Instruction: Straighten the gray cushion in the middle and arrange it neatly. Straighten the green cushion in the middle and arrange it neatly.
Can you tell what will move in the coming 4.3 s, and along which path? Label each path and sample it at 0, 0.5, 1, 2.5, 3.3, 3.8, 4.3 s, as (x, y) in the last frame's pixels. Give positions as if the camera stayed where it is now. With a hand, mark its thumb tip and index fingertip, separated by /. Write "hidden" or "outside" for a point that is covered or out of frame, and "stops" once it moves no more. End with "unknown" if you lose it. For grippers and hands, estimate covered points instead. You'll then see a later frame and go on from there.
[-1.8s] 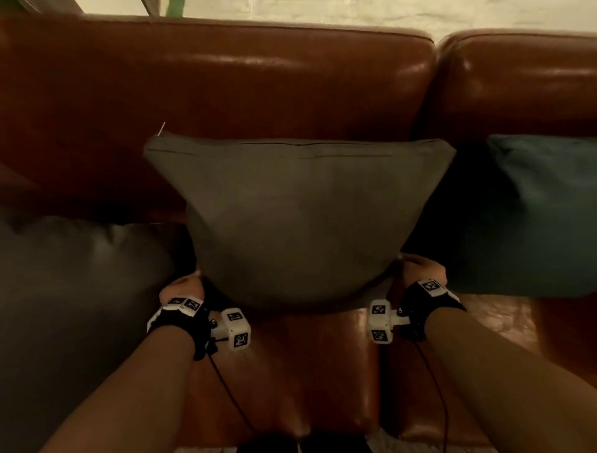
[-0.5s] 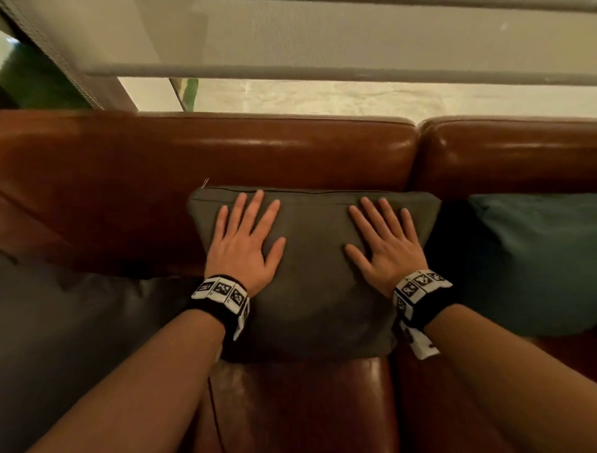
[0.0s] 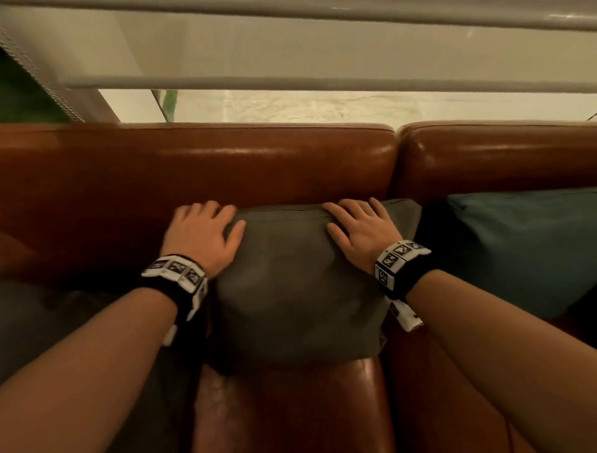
green zippered cushion: (518, 254) (518, 254) (535, 252) (542, 260) (505, 271) (535, 268) (529, 268)
left hand: (241, 225)/(230, 217) (358, 276)/(359, 262) (482, 217)/(467, 217) (506, 207)/(475, 195) unknown
right hand: (330, 225)/(326, 204) (458, 278)/(444, 266) outside outside/(578, 194) outside outside outside

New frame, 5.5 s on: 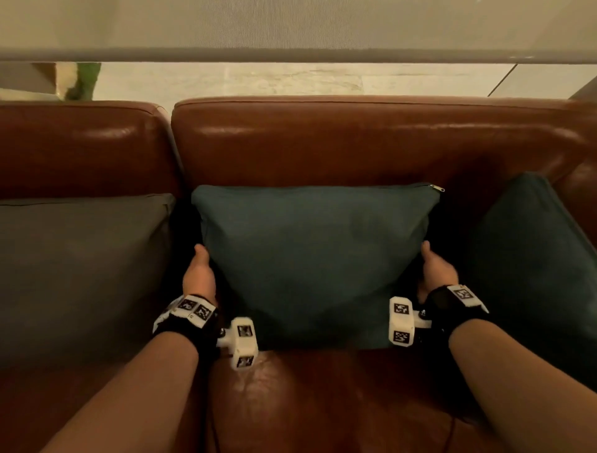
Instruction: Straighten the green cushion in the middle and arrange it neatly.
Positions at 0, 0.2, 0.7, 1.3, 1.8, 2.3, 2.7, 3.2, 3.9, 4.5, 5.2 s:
left hand: (194, 242)/(204, 251) (205, 245)/(206, 246) (216, 272)/(214, 270) (223, 320)/(222, 318) (310, 270)/(312, 232) (284, 238)/(278, 207) (258, 208)/(249, 192) (276, 208)/(248, 200) (209, 222)/(212, 218) (200, 222)/(204, 226) (204, 244)/(202, 243)
right hand: (412, 242)/(420, 246) (418, 244)/(419, 246) (411, 263)/(414, 267) (405, 306)/(409, 305) (308, 278)/(309, 240) (377, 229)/(395, 193) (371, 206)/(376, 183) (389, 201)/(401, 194) (416, 215)/(421, 211) (421, 221)/(419, 221) (423, 236)/(423, 239)

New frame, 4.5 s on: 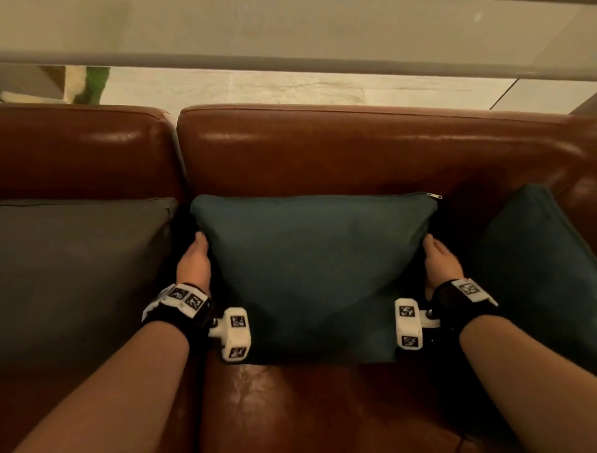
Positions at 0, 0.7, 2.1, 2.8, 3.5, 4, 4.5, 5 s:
left hand: (202, 227)/(205, 231) (205, 250)/(202, 248) (214, 332)/(210, 333) (270, 267)/(268, 230) (288, 216)/(284, 196) (191, 268)/(199, 265) (191, 230)/(194, 226) (193, 235)/(193, 232)
right hand: (424, 231)/(422, 232) (426, 246)/(426, 249) (409, 329)/(410, 328) (360, 273)/(365, 238) (322, 218)/(319, 196) (429, 229)/(420, 226) (433, 225)/(431, 224) (424, 233)/(422, 234)

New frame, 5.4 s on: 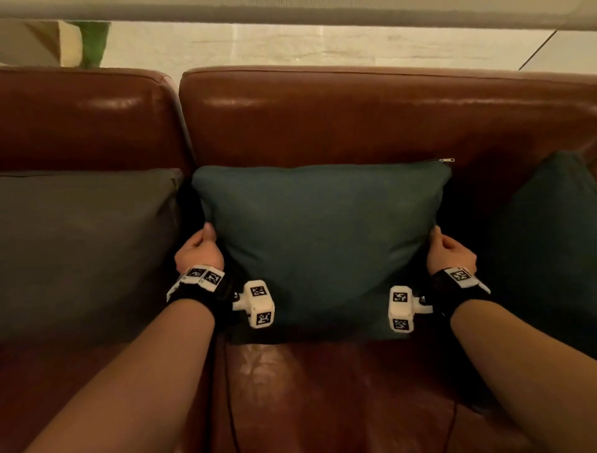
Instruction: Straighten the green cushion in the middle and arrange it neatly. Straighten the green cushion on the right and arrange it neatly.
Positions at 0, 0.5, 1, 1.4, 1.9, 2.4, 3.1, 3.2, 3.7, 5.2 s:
green zippered cushion: (322, 250) (317, 250) (520, 308) stops
green zippered cushion: (543, 252) (543, 252) (543, 252) outside outside outside outside outside (589, 355) (575, 342)
left hand: (208, 225)/(209, 229) (224, 304)/(227, 298) (292, 399)/(293, 397) outside outside outside outside outside (560, 191)/(547, 180) (578, 206)/(562, 206)
right hand: (436, 228)/(428, 236) (416, 284)/(421, 281) (484, 397)/(479, 387) outside outside outside outside outside outside outside

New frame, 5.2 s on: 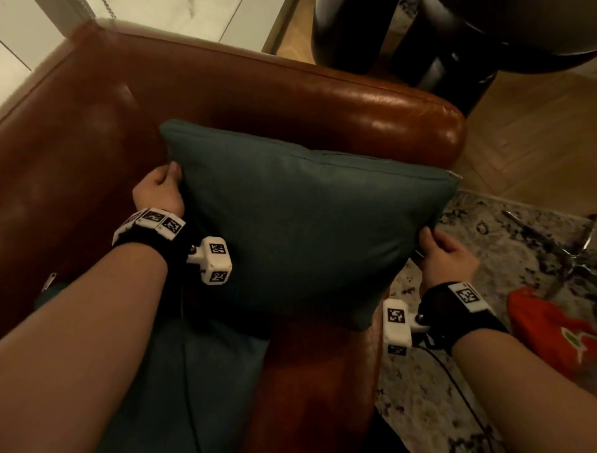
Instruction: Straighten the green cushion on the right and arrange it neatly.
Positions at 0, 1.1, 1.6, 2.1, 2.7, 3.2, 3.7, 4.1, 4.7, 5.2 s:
green zippered cushion: (298, 226) (297, 234) (299, 227) (303, 227) (300, 233) (306, 237) (299, 241) (302, 239) (311, 237) (305, 240)
left hand: (175, 163)/(179, 165) (183, 214)/(188, 222) (184, 193)/(181, 186) (206, 254)/(200, 250) (181, 233)/(175, 232) (287, 178)/(290, 150) (264, 175)/(264, 146) (259, 176)/(265, 145) (270, 223)/(271, 184) (273, 153)/(267, 149)

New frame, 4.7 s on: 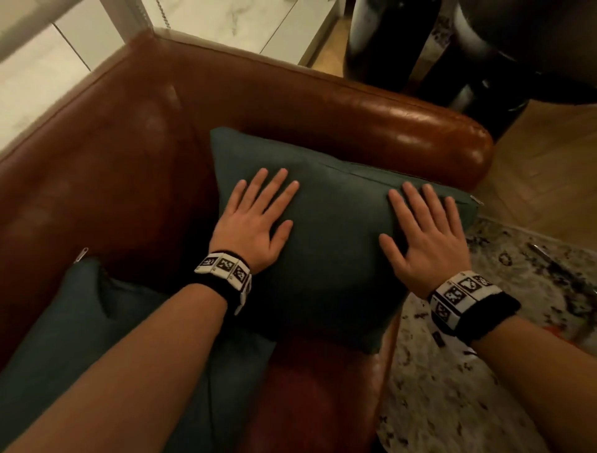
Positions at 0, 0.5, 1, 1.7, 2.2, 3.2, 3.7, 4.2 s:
green zippered cushion: (326, 243) (321, 246) (311, 245) (313, 247) (318, 243) stops
left hand: (289, 223)/(294, 185) (298, 157)/(293, 153) (226, 170)/(232, 160) (220, 168)/(219, 167) (227, 208)/(232, 201) (214, 224)/(215, 220) (210, 268)/(208, 249) (208, 264)/(209, 236)
right hand: (380, 237)/(390, 196) (389, 196)/(399, 178) (435, 230)/(436, 218) (437, 237)/(442, 229) (417, 269)/(421, 256) (410, 308)/(407, 293) (390, 329)/(390, 322) (395, 328)/(391, 317)

